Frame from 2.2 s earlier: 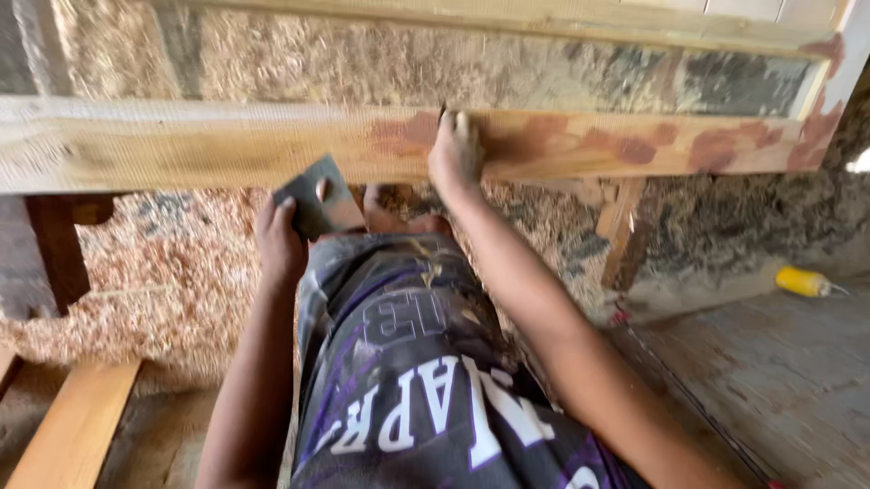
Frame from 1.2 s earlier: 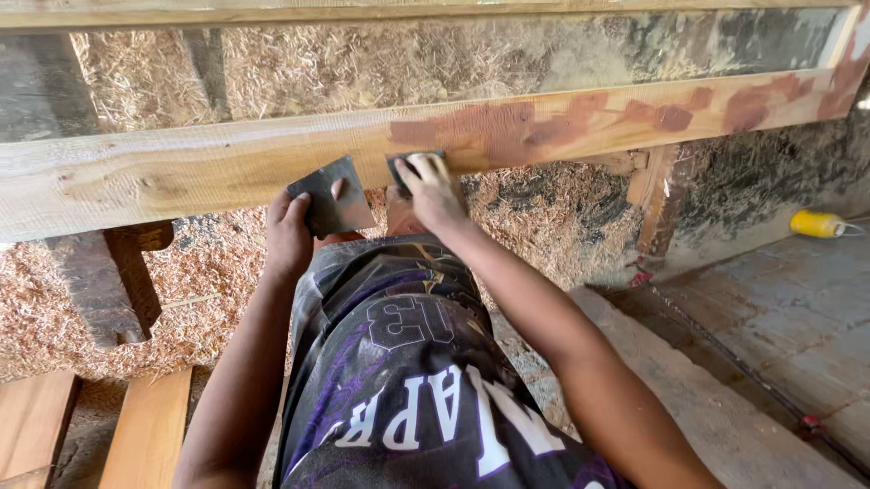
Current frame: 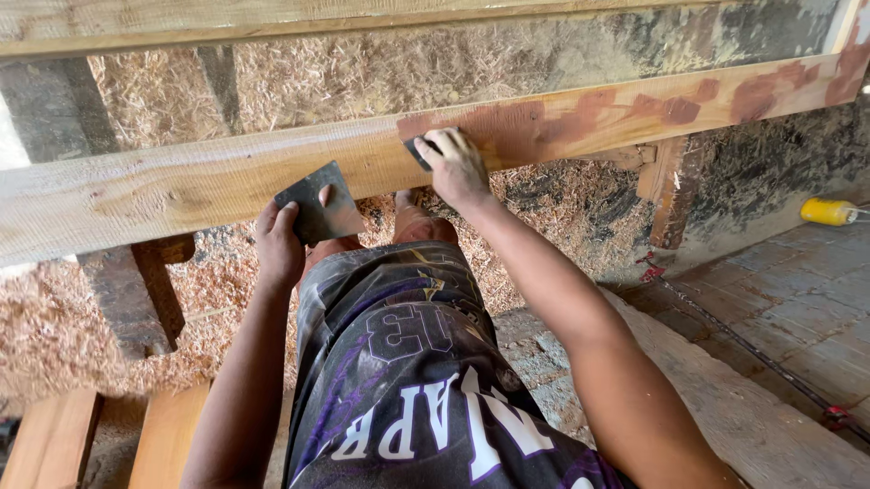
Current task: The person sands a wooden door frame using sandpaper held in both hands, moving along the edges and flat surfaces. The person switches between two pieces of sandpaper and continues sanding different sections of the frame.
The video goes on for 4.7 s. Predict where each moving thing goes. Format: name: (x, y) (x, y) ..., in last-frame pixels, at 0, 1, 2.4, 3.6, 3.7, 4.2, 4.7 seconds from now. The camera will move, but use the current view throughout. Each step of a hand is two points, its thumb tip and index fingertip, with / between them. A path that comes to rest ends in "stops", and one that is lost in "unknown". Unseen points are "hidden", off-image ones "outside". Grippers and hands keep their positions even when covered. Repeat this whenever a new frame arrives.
large square metal scraper with putty: (319, 204) (313, 196) (351, 179) (405, 166) (404, 173) (400, 171) (390, 180)
small dark putty scraper: (428, 147) (418, 120) (424, 152) (579, 102) (554, 106) (470, 149) (522, 142)
left hand: (291, 209)/(303, 203) (283, 199)/(295, 197) (322, 177)/(333, 175) (380, 167)/(389, 172) (379, 170)/(388, 176) (376, 167)/(384, 174) (366, 176)/(375, 183)
right hand: (436, 149)/(427, 139) (424, 139)/(417, 123) (445, 152)/(431, 146) (581, 116)/(575, 110) (561, 119)/(557, 115) (474, 156)/(466, 151) (512, 171)/(508, 160)

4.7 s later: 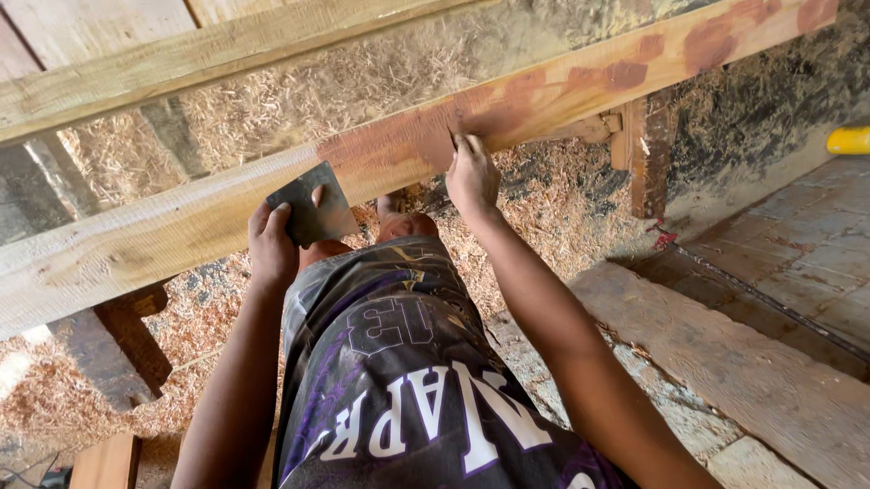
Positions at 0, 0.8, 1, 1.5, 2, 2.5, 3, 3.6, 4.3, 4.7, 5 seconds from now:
large square metal scraper with putty: (311, 205) (289, 232) (273, 236) (270, 263) (67, 323) (68, 374) (53, 378) (68, 374) (61, 375) (27, 377) (13, 363)
small dark putty scraper: (454, 140) (348, 199) (350, 189) (258, 247) (136, 282) (128, 273) (116, 255) (106, 255) (49, 248) outside outside
left hand: (284, 206)/(296, 211) (258, 234)/(266, 223) (243, 244)/(255, 232) (227, 265)/(233, 251) (44, 352)/(59, 338) (33, 394)/(52, 381) (22, 395)/(42, 385) (43, 390)/(58, 383) (36, 395)/(55, 393) (10, 395)/(17, 382) outside/(1, 367)
right hand: (449, 171)/(445, 160) (367, 195)/(353, 181) (361, 196)/(349, 188) (262, 247)/(240, 247) (135, 283)/(130, 292) (126, 282)/(112, 275) (137, 270)/(114, 263) (126, 263)/(111, 243) (60, 272)/(68, 265) outside outside

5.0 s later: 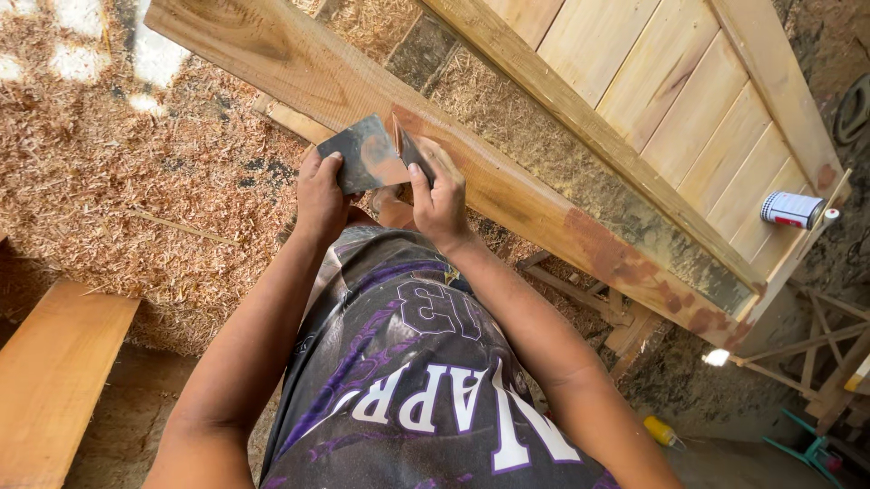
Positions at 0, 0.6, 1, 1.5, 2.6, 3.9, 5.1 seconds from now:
large square metal scraper with putty: (363, 155) (377, 139) (382, 165) (346, 150) (382, 136) (230, 159) (124, 122)
small dark putty scraper: (413, 153) (432, 175) (414, 181) (448, 123) (427, 199) (339, 107) (254, 16)
left hand: (337, 156)/(346, 147) (347, 138)/(360, 123) (365, 146)/(374, 137) (321, 142)/(332, 135) (354, 135)/(366, 122) (197, 162)/(208, 154) (84, 122)/(106, 116)
right hand: (417, 164)/(411, 141) (430, 191)/(431, 165) (441, 190)/(416, 185) (456, 128)/(440, 119) (436, 217)/(425, 193) (346, 109)/(330, 89) (255, 21)/(251, 8)

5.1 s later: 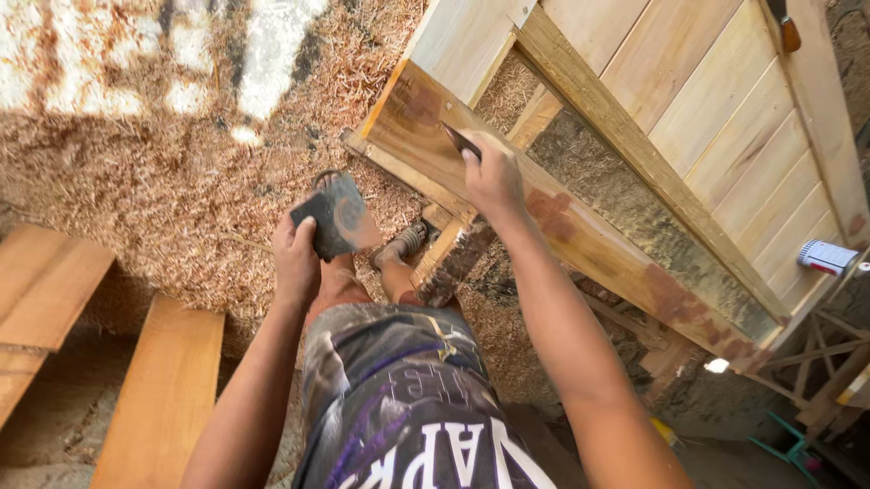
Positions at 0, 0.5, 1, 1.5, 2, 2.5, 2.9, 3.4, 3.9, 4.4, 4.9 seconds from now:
large square metal scraper with putty: (334, 217) (385, 226) (347, 221) (339, 229) (336, 227) (374, 193) (390, 206) (337, 198) (356, 211) (364, 215) (389, 194)
small dark putty scraper: (461, 141) (449, 115) (393, 130) (409, 115) (389, 127) (429, 201) (418, 216) (446, 119) (427, 137) (418, 148) (440, 201)
left hand: (308, 221)/(319, 212) (361, 220)/(373, 210) (321, 221)/(333, 209) (313, 228)/(324, 215) (308, 229)/(319, 215) (348, 193)/(359, 181) (368, 197)/(372, 184) (312, 203)/(318, 191) (332, 213)/(338, 202) (341, 218)/(347, 206) (363, 196)/(373, 182)
right hand: (464, 147)/(457, 132) (451, 121)/(445, 100) (398, 121)/(390, 105) (412, 128)/(403, 110) (397, 137)/(396, 122) (436, 213)/(430, 188) (447, 230)/(419, 221) (454, 134)/(451, 123) (437, 143)/(437, 138) (435, 141)/(433, 123) (444, 209)/(441, 190)

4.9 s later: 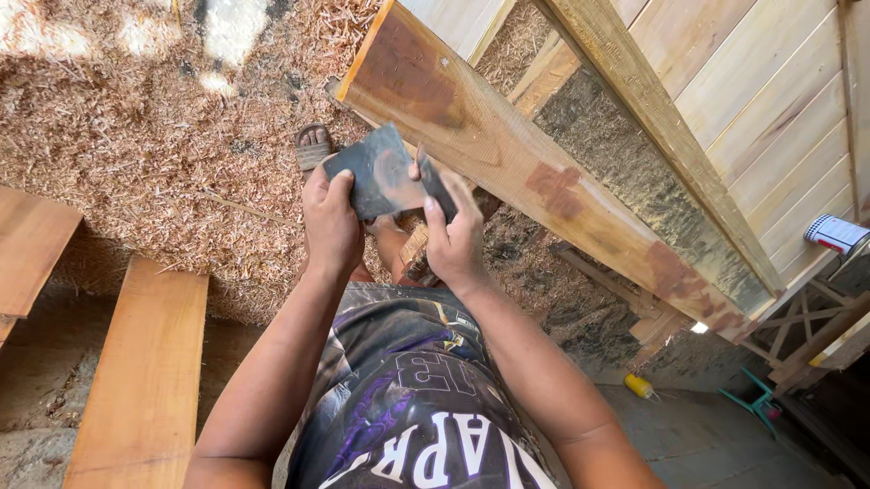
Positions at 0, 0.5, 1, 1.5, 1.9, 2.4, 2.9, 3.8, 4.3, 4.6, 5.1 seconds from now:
large square metal scraper with putty: (375, 173) (362, 173) (328, 179) (348, 180) (371, 194) (379, 194) (374, 191) (380, 196) (401, 192) (418, 227) (356, 169)
small dark putty scraper: (435, 185) (423, 229) (437, 85) (436, 124) (457, 162) (460, 102) (450, 98) (471, 109) (433, 260) (470, 243) (482, 117)
left hand: (345, 175)/(357, 158) (331, 166)/(342, 153) (295, 184)/(306, 172) (316, 186)/(326, 173) (340, 187)/(352, 177) (351, 190)/(361, 179) (346, 189)/(355, 187) (355, 192)/(367, 190) (372, 193)/(378, 194) (401, 214)/(401, 191) (328, 168)/(334, 153)
right hand: (439, 195)/(436, 172) (454, 216)/(419, 202) (461, 77)/(456, 54) (463, 125)/(448, 111) (479, 163)/(474, 138) (457, 120)/(453, 112) (470, 119)/(461, 105) (478, 131)/(486, 113) (449, 261)/(439, 242) (492, 251)/(471, 244) (488, 127)/(479, 110)

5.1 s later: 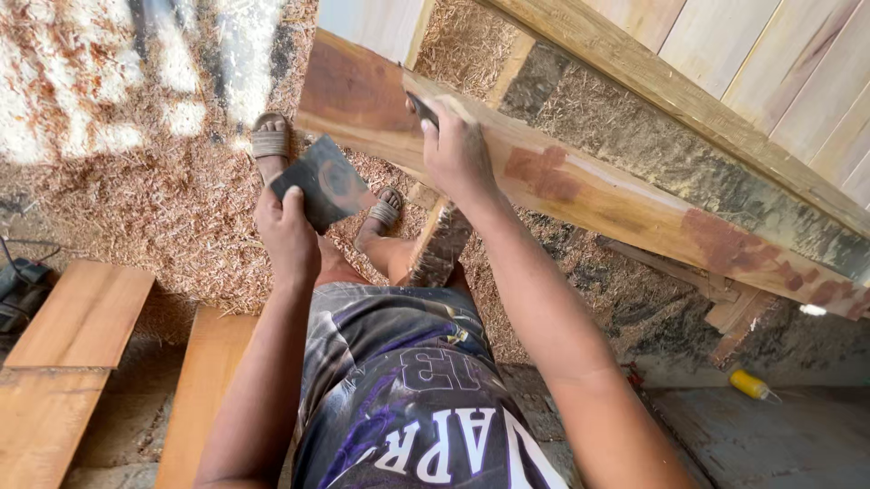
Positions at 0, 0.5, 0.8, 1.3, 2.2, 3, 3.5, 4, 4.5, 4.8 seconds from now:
large square metal scraper with putty: (321, 185) (268, 158) (230, 131) (200, 117) (277, 91) (369, 187) (385, 235) (358, 158) (334, 168) (360, 180)
small dark putty scraper: (423, 110) (373, 77) (341, 29) (352, 83) (362, 115) (450, 222) (437, 120) (406, 124) (419, 37) (410, 58)
left hand: (292, 188)/(299, 174) (239, 153)/(253, 141) (195, 121)/(211, 110) (162, 101)/(185, 95) (240, 73)/(262, 79) (351, 173)/(360, 172) (361, 237)/(370, 231) (330, 160)/(335, 145) (315, 186)/(319, 173) (346, 203)/(342, 186)
right hand: (430, 119)/(419, 104) (385, 78)/(380, 63) (367, 52)/(355, 33) (374, 85)/(359, 60) (353, 124)/(361, 101) (451, 233)/(451, 212) (447, 132)/(437, 116) (425, 134)/(399, 130) (421, 33)/(402, 42) (421, 36)/(397, 46)

